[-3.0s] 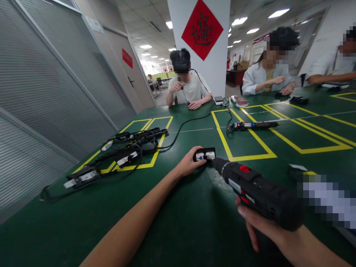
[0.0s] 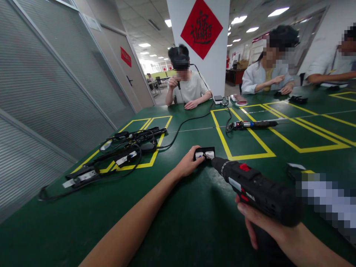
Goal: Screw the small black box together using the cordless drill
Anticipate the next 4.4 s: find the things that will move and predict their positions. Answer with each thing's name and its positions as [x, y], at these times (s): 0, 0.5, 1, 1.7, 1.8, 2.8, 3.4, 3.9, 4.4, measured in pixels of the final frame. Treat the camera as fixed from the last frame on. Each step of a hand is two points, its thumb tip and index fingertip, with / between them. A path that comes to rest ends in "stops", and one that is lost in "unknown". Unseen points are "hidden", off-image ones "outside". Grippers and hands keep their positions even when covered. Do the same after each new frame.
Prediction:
right hand: [240, 204]/[237, 211] [238, 206]/[234, 201] [240, 211]/[234, 207] [241, 214]/[236, 211] [241, 214]/[238, 216] [241, 211]/[235, 212] [240, 213]/[237, 217] [241, 211]/[245, 229] [240, 210]/[235, 207]

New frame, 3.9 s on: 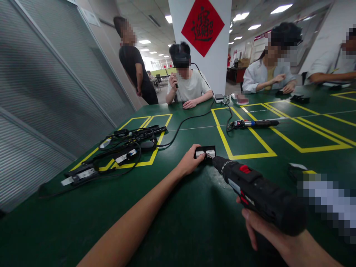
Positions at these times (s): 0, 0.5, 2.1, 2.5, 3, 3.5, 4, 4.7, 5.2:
right hand: [243, 211]/[246, 230] [242, 210]/[236, 206] [241, 205]/[236, 196] [241, 204]/[235, 195] [240, 204]/[235, 197] [241, 203]/[243, 221] [242, 201]/[235, 199] [242, 202]/[239, 219] [242, 199]/[247, 228]

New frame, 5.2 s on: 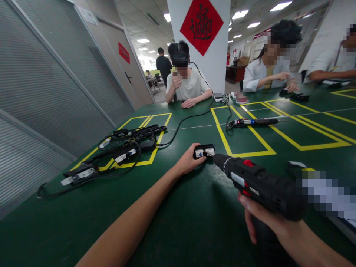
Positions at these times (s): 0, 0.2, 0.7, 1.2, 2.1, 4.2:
black and red cordless drill: [261, 184] [261, 184] [262, 183] [259, 189] [257, 195] hidden
right hand: [241, 197]/[246, 225] [242, 195]/[235, 205] [242, 196]/[236, 203] [240, 202]/[235, 202] [239, 211]/[243, 221] unknown

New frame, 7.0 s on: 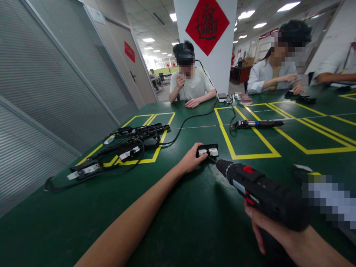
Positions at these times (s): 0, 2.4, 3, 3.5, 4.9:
right hand: [241, 205]/[245, 217] [242, 207]/[241, 213] [243, 206]/[241, 212] [243, 206]/[243, 218] [246, 206]/[249, 223]

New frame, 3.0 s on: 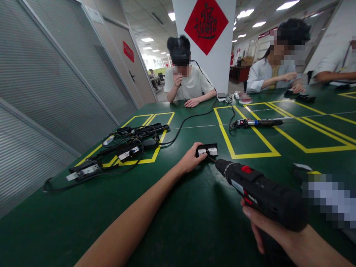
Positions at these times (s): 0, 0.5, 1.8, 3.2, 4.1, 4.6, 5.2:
right hand: [242, 206]/[241, 212] [242, 206]/[243, 218] [245, 206]/[248, 223] [242, 210]/[244, 227] [241, 205]/[240, 211] [242, 204]/[244, 219] [243, 205]/[242, 213]

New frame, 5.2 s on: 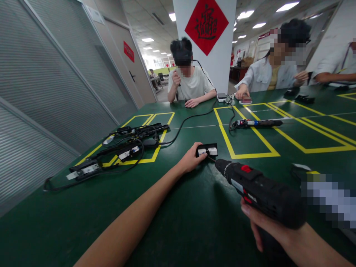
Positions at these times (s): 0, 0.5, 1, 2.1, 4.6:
black and red cordless drill: [260, 191] [260, 192] [259, 191] [259, 191] [245, 195]
right hand: [243, 205]/[241, 213] [242, 206]/[241, 209] [241, 205]/[239, 210] [239, 205]/[235, 200] [258, 213]/[242, 179]

